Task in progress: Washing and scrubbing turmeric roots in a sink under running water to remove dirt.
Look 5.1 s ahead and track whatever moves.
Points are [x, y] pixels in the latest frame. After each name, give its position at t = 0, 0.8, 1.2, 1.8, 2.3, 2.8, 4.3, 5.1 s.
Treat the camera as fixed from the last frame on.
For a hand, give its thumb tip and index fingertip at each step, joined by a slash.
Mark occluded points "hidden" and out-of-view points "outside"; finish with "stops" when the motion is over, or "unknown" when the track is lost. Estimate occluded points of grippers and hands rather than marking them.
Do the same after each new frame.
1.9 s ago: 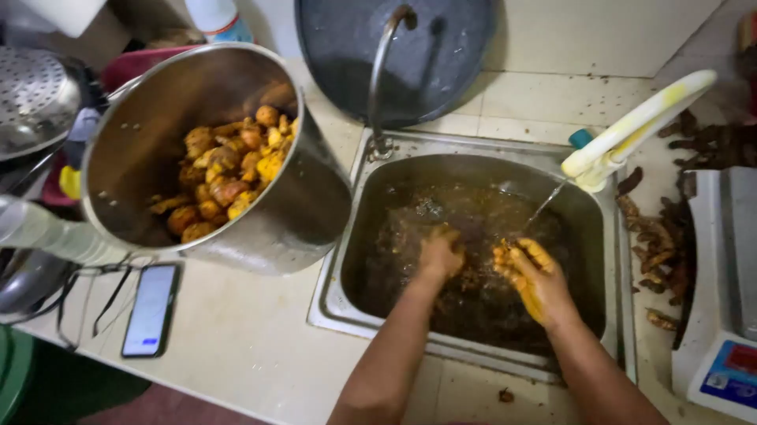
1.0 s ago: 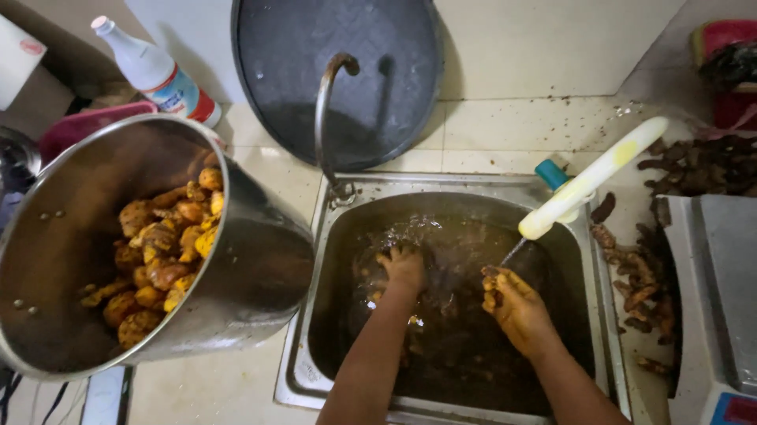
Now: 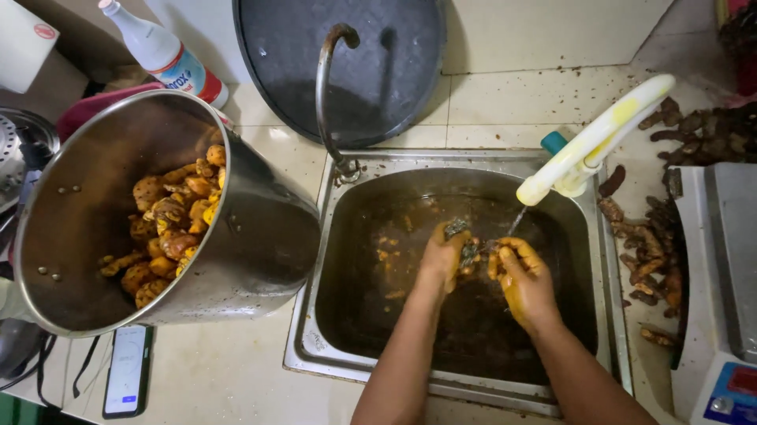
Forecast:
steel wool scrubber: [464, 242] [433, 243] [483, 262] [462, 249] [478, 253] [476, 248] [447, 235] [471, 269]
knobby turmeric root: [493, 257] [516, 252] [500, 270] [491, 258] [491, 271] stops
left hand: [459, 231]/[453, 223] [441, 246]/[441, 236] [490, 250]/[488, 238] [453, 224]/[449, 222] [481, 254]/[472, 244] [482, 243]/[473, 244] [452, 236]/[446, 230] [473, 243]/[474, 239]
right hand: [503, 251]/[501, 243] [524, 239]/[525, 231] [501, 247]/[499, 249] [497, 251]/[491, 233] [500, 261]/[499, 258] [495, 264]/[495, 253] [492, 258]/[485, 246] [491, 258]/[483, 245]

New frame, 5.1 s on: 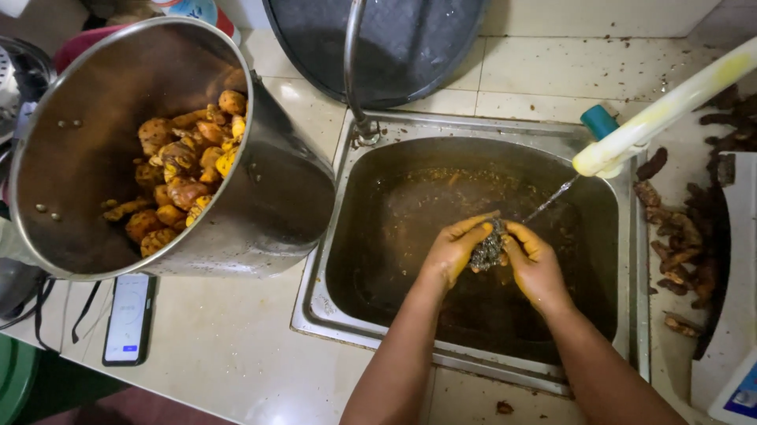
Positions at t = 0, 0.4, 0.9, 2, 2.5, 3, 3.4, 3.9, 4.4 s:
steel wool scrubber: [487, 248] [494, 236] [479, 239] [417, 199] [468, 220] hidden hidden hidden hidden
left hand: [493, 221]/[494, 217] [504, 237]/[494, 230] [494, 232]/[492, 223] [407, 187]/[411, 184] [485, 221]/[466, 208] [483, 215]/[472, 208] [495, 232]/[488, 212] [475, 220]/[461, 201] [491, 230]/[476, 206]
right hand: [509, 238]/[502, 224] [510, 250]/[498, 237] [508, 243]/[500, 232] [503, 245]/[491, 237] [505, 238]/[496, 232] [495, 248]/[487, 238] [500, 246]/[489, 237] [506, 239]/[494, 231] [501, 244]/[496, 228]

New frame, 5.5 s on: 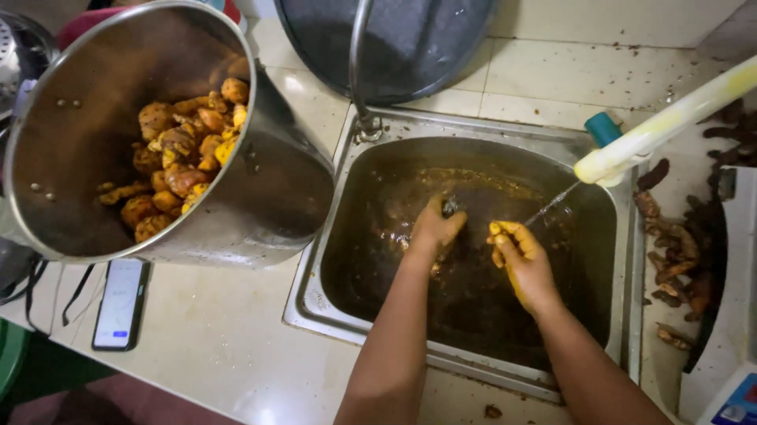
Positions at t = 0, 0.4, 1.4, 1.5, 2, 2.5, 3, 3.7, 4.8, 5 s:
steel wool scrubber: [450, 208] [492, 220] [493, 224] [491, 222] [489, 212] [462, 215] [462, 217] [462, 220] hidden hidden
knobby turmeric root: [497, 242] [498, 257] [491, 264] [489, 262] [492, 254] [496, 248] [477, 263] [495, 247] stops
left hand: [463, 217]/[445, 202] [500, 231]/[485, 216] [498, 230]/[485, 220] [495, 226]/[481, 217] [497, 215]/[479, 212] [479, 216]/[474, 214] [459, 211]/[448, 211] [469, 222]/[470, 213] [446, 215]/[431, 203] [437, 235]/[432, 225]
right hand: [499, 241]/[493, 227] [500, 239]/[490, 231] [490, 249]/[481, 251] [489, 250]/[482, 251] [495, 248]/[489, 238] [497, 244]/[492, 233] [476, 260]/[471, 252] [496, 241]/[492, 234] stops

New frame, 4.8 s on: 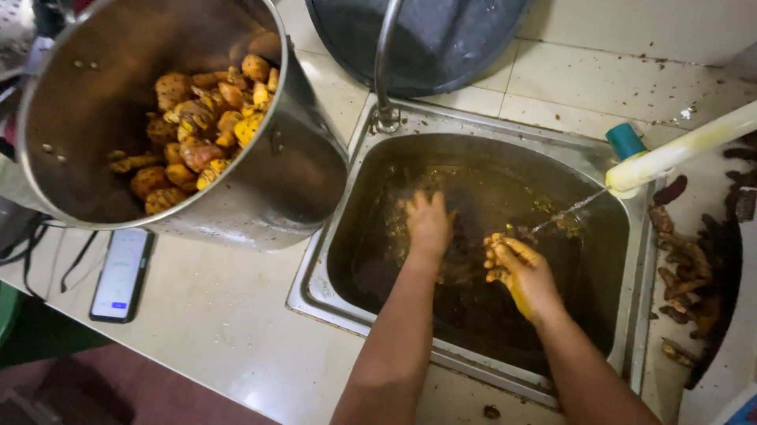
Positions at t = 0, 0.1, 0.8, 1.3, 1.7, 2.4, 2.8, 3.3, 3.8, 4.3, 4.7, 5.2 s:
knobby turmeric root: [493, 254] [497, 252] [501, 255] [504, 249] [501, 252] [516, 244] [520, 240] [503, 250] [515, 238] [518, 231] [511, 245] [504, 249]
left hand: [454, 215]/[439, 201] [442, 234]/[438, 224] [476, 232]/[480, 214] [444, 233]/[447, 221] [491, 229]/[490, 219] [476, 224]/[478, 213] [458, 229]/[458, 209] [497, 227]/[496, 215] [472, 215]/[474, 206] [438, 225]/[445, 209] [517, 240]/[500, 225] [493, 223]/[482, 216]
right hand: [496, 250]/[492, 239] [498, 248]/[496, 238] [498, 249]/[499, 242] [504, 244]/[503, 235] [503, 247]/[502, 232] [524, 238]/[517, 227] [529, 239]/[523, 223] [505, 248]/[510, 235] [522, 236]/[518, 221] [525, 231]/[522, 218] [504, 244]/[500, 236] [494, 245]/[488, 232]

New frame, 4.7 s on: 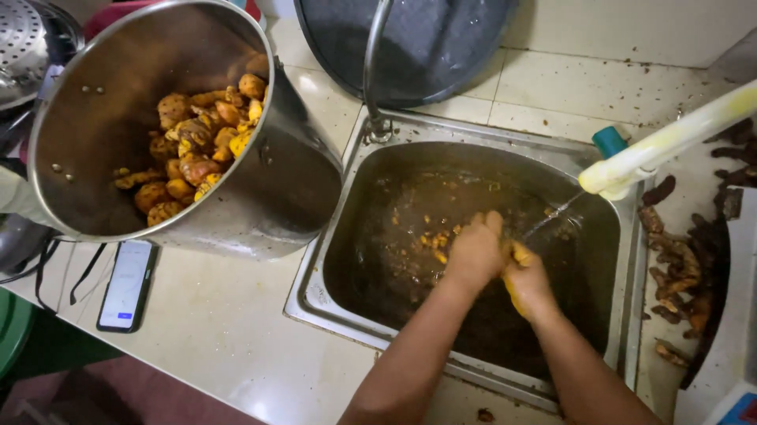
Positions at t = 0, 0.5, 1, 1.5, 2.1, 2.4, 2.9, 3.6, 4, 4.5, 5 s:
steel wool scrubber: hidden hidden hidden [493, 225] [472, 221] [462, 219] [455, 210] [471, 219] [477, 223] [485, 231] [490, 244]
knobby turmeric root: [507, 250] [499, 254] [490, 257] [498, 257] [493, 251] [498, 255] [494, 251] [506, 247] [503, 248] [506, 252] [514, 250]
left hand: [511, 244]/[494, 230] [487, 229]/[475, 222] [456, 213]/[442, 209] [496, 235]/[481, 226] [466, 219]/[454, 212] [474, 224]/[464, 215] [463, 205]/[456, 204] [475, 222]/[476, 213] [483, 225]/[484, 215] [498, 237]/[497, 224] [498, 240]/[500, 231]
right hand: [500, 249]/[495, 242] [489, 250]/[483, 237] [496, 251]/[491, 240] [491, 253]/[485, 244] [499, 247]/[493, 238] [497, 247]/[501, 237] [501, 245]/[497, 232] [512, 243]/[510, 231] [512, 244]/[507, 234] [509, 246]/[511, 228] [506, 255]/[514, 236]

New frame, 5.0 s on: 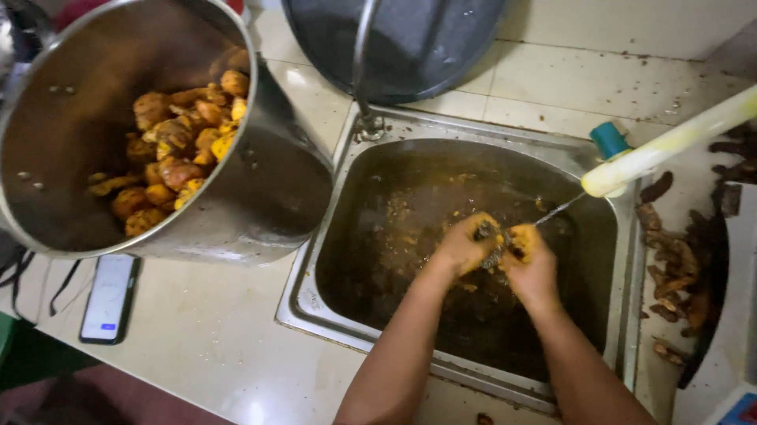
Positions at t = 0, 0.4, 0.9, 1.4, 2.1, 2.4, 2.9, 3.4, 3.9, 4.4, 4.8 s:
steel wool scrubber: [487, 240] [481, 235] [483, 230] [490, 239] [502, 226] [486, 212] [487, 210] [489, 214] [485, 217] [495, 219] [504, 221]
knobby turmeric root: [512, 246] [516, 243] [508, 242] [507, 252] [503, 267] [494, 259] [498, 255] [503, 247] [498, 251] [519, 238] [514, 256]
left hand: [496, 236]/[497, 226] [485, 220]/[479, 216] [488, 218]/[484, 212] [500, 236]/[498, 232] [518, 232]/[499, 217] [497, 211]/[478, 207] [505, 214]/[482, 200] [504, 216]/[481, 213] [511, 208]/[486, 211] [473, 239]/[458, 221] [512, 234]/[497, 217]
right hand: [504, 251]/[512, 231] [506, 243]/[516, 240] [504, 240]/[517, 227] [505, 246]/[508, 240] [511, 244]/[509, 246] [500, 250]/[500, 238] [500, 246]/[502, 232] [498, 249]/[507, 227] [495, 250]/[504, 239] [523, 233]/[522, 220] [520, 236]/[520, 221]

